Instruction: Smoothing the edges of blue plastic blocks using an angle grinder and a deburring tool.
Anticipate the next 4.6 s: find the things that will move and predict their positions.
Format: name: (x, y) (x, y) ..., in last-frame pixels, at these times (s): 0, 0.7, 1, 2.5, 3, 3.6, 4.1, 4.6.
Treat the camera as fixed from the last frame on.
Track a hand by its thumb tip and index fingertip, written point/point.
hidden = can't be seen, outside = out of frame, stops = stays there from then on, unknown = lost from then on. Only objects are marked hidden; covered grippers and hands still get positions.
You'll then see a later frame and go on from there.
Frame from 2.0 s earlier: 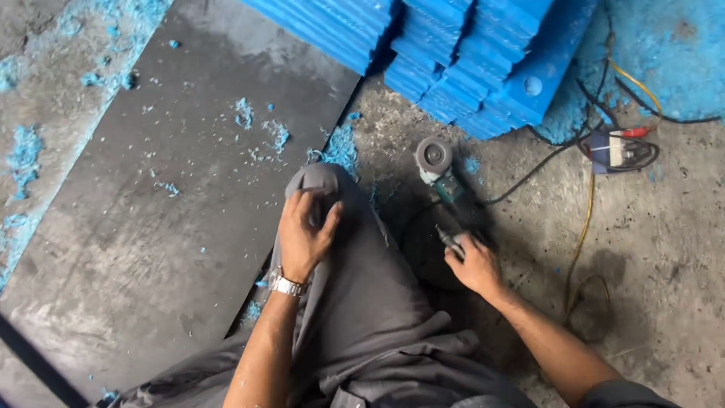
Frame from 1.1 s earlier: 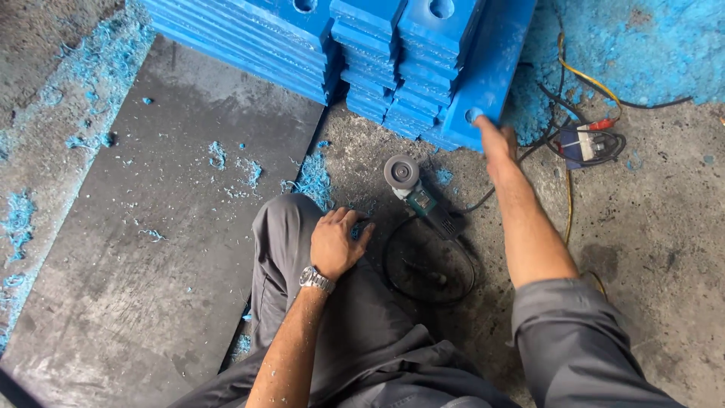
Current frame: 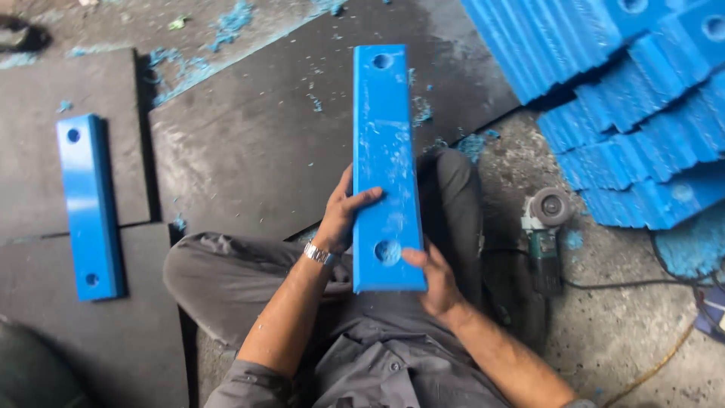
blue plastic block with two holes: (385, 164) (262, 133) (330, 119) (290, 140) (290, 138) (284, 137) stops
green and white angle grinder: (545, 240) (545, 240) (565, 249) (489, 194) (453, 200) (442, 201) (437, 203) (416, 215)
left hand: (377, 191)/(370, 159) (328, 176)/(310, 150) (342, 183)/(331, 156) (329, 162)/(312, 140) (330, 164)/(311, 142) (338, 164)/(316, 140) (341, 163)/(323, 140) (343, 163)/(324, 141)
right hand: (411, 251)/(396, 230) (389, 148)/(363, 154) (540, 262)/(554, 263) (459, 242)/(455, 207) (411, 243)/(426, 211) (402, 242)/(423, 204) (399, 245)/(422, 206) (385, 257)/(407, 209)

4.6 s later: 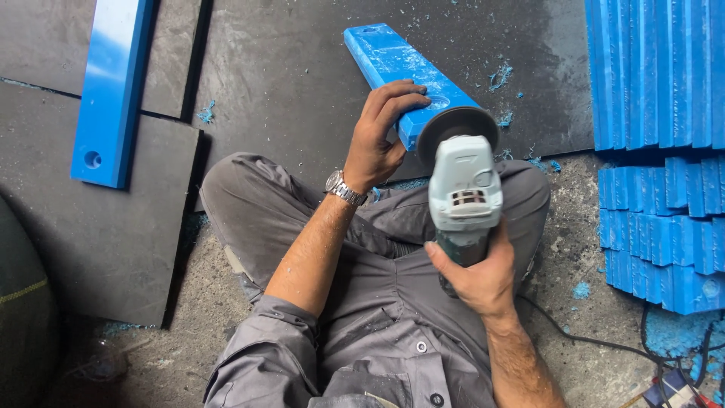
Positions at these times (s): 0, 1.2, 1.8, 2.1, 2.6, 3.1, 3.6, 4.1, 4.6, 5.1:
blue plastic block with two holes: (408, 77) (412, 80) (410, 83) (412, 82) (412, 90) (413, 94) (410, 94) (412, 97) (410, 102) (413, 104)
green and white angle grinder: (464, 211) (485, 217) (500, 215) (462, 217) (516, 236) (468, 264) (465, 264) (469, 266) (500, 269) (497, 251)
left hand: (426, 131)/(424, 99) (425, 132)/(428, 102) (423, 134)/(427, 106) (426, 134)/(425, 107) (427, 147)/(430, 116) (438, 168)/(438, 140) (430, 170)/(439, 146) (435, 173)/(438, 148) (431, 173)/(436, 149) (426, 173)/(434, 151)
right hand: (434, 245)/(474, 205) (451, 253)/(479, 224) (461, 251)/(488, 223) (432, 260)/(462, 220) (488, 275)/(504, 240) (450, 311)/(475, 261) (451, 316)/(469, 272) (456, 316)/(471, 272) (482, 312)/(493, 280) (472, 299)/(480, 268)

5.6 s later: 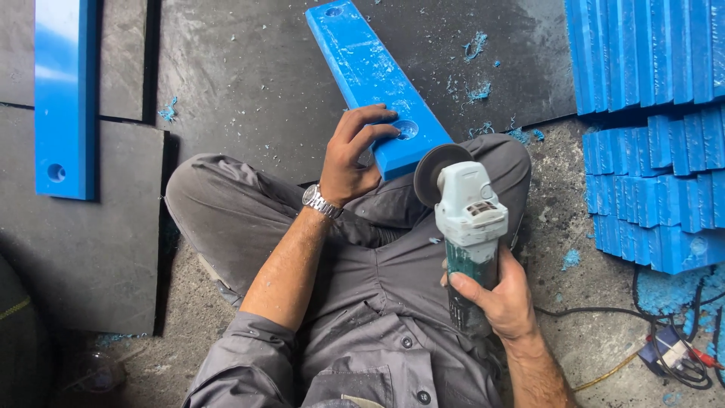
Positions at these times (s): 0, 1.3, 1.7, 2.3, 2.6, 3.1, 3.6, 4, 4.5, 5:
blue plastic block with two holes: (374, 86) (224, 78) (232, 91) (341, 89) (335, 93) (329, 83) stops
green and white angle grinder: (469, 232) (484, 212) (480, 215) (468, 146) (476, 92) (468, 98) (469, 97) (452, 99) (408, 106) (391, 109)
left hand: (392, 153)/(395, 132) (161, 164)/(154, 135) (216, 123)/(204, 103) (313, 109)/(316, 87) (286, 131)/(288, 104) (276, 107)/(281, 82) stops
right hand: (454, 280)/(460, 248) (472, 249)/(467, 226) (468, 249)/(466, 226) (443, 178)/(458, 152) (452, 120)/(471, 98) (445, 118)/(463, 100) (444, 119)/(465, 103) (430, 125)/(452, 103) (396, 139)/(414, 105) (380, 140)/(404, 103)

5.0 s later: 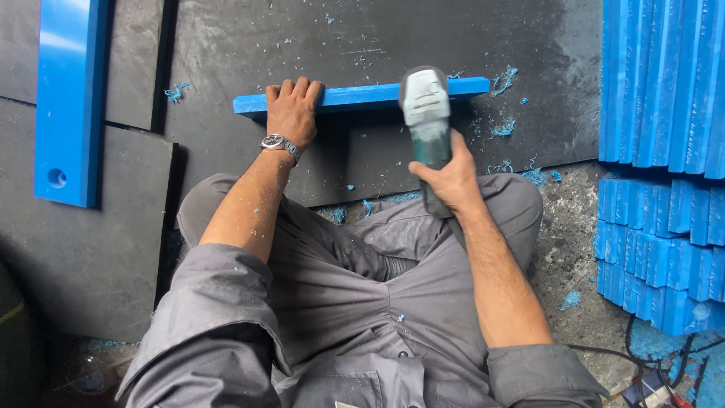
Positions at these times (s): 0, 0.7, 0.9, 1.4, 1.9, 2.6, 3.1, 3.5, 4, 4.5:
blue plastic block with two holes: (362, 96) (362, 95) (364, 95) (362, 96) (362, 95) (413, 109) (419, 106) (414, 103) (418, 97) (419, 98)
green and white angle grinder: (429, 134) (431, 131) (500, 128) (505, 136) (487, 133) (478, 142) (452, 150) (449, 145) (365, 145) (354, 144)
left hand: (307, 108)/(318, 88) (307, 107)/(319, 87) (308, 106)/(319, 86) (305, 109)/(317, 87) (307, 106)/(319, 86) (368, 120)/(380, 100) (326, 126)/(311, 106) (319, 124)/(309, 104) (310, 131)/(307, 101) (315, 129)/(308, 102)
right hand: (415, 165)/(442, 129) (413, 162)/(439, 128) (468, 145)/(497, 130) (479, 152)/(499, 138) (458, 155)/(479, 138) (453, 163)/(473, 143) (431, 171)/(450, 152) (422, 170)/(441, 151) (356, 182)/(373, 142) (348, 179)/(364, 137)

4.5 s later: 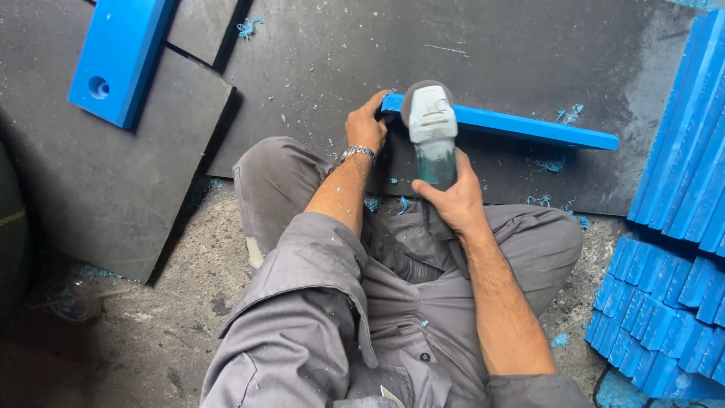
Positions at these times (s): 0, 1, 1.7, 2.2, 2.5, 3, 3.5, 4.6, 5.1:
blue plastic block with two holes: (498, 124) (492, 123) (500, 132) (504, 132) (510, 133) (439, 115) (439, 122) (461, 91) (596, 141)
green and white angle grinder: (434, 151) (458, 173) (439, 170) (587, 210) (582, 221) (575, 219) (501, 194) (615, 278) (640, 344)
left hand: (381, 119)/(386, 90) (382, 119)/(385, 92) (377, 119)/(387, 93) (395, 118)/(394, 93) (413, 121)/(410, 92) (358, 100)/(370, 74) (412, 120)/(420, 110) (472, 115)/(493, 92) (581, 152)/(608, 112)
right hand: (417, 183)/(444, 147) (438, 193)/(453, 171) (422, 195)/(436, 167) (566, 213)/(569, 208) (568, 232)/(571, 219) (550, 233)/(564, 217) (481, 218)/(500, 190) (600, 309)/(593, 262) (609, 379)/(609, 320)

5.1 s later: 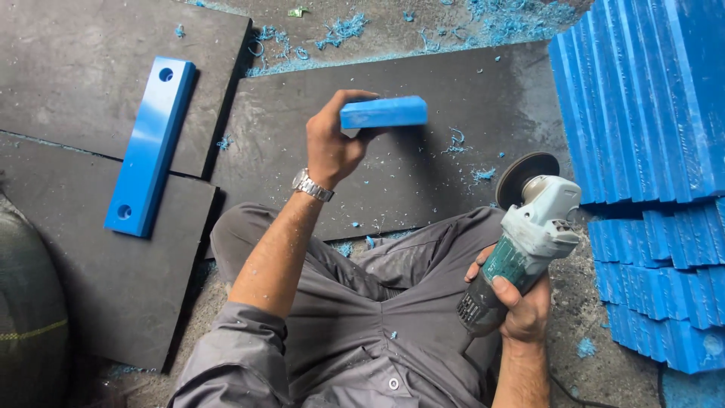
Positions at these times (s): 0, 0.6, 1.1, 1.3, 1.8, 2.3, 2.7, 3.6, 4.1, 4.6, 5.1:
blue plastic block with two holes: (383, 113) (439, 156) (440, 158) (436, 155) (440, 157) (445, 165) (442, 166) (362, 111) (271, 129) (280, 144) (293, 143)
green and white angle grinder: (519, 247) (523, 275) (510, 272) (468, 271) (487, 277) (557, 284) (486, 307) (543, 273) (474, 229) (471, 224) (467, 222)
left hand: (385, 125)/(369, 94) (418, 175)/(432, 151) (419, 180)/(435, 157) (423, 180)/(433, 158) (430, 183)/(443, 161) (428, 186)/(443, 166) (438, 198)/(442, 176) (361, 124)/(334, 88) (189, 161)/(163, 131) (206, 200)/(199, 170) (210, 193)/(212, 174)
right hand: (501, 282)/(498, 242) (484, 308)/(507, 273) (475, 304)/(497, 268) (442, 308)/(467, 267) (459, 311)/(477, 275) (525, 312)/(533, 278) (467, 357)/(474, 308) (533, 292)/(526, 261) (473, 240)/(462, 224) (469, 234)/(459, 219) (465, 234)/(455, 217)

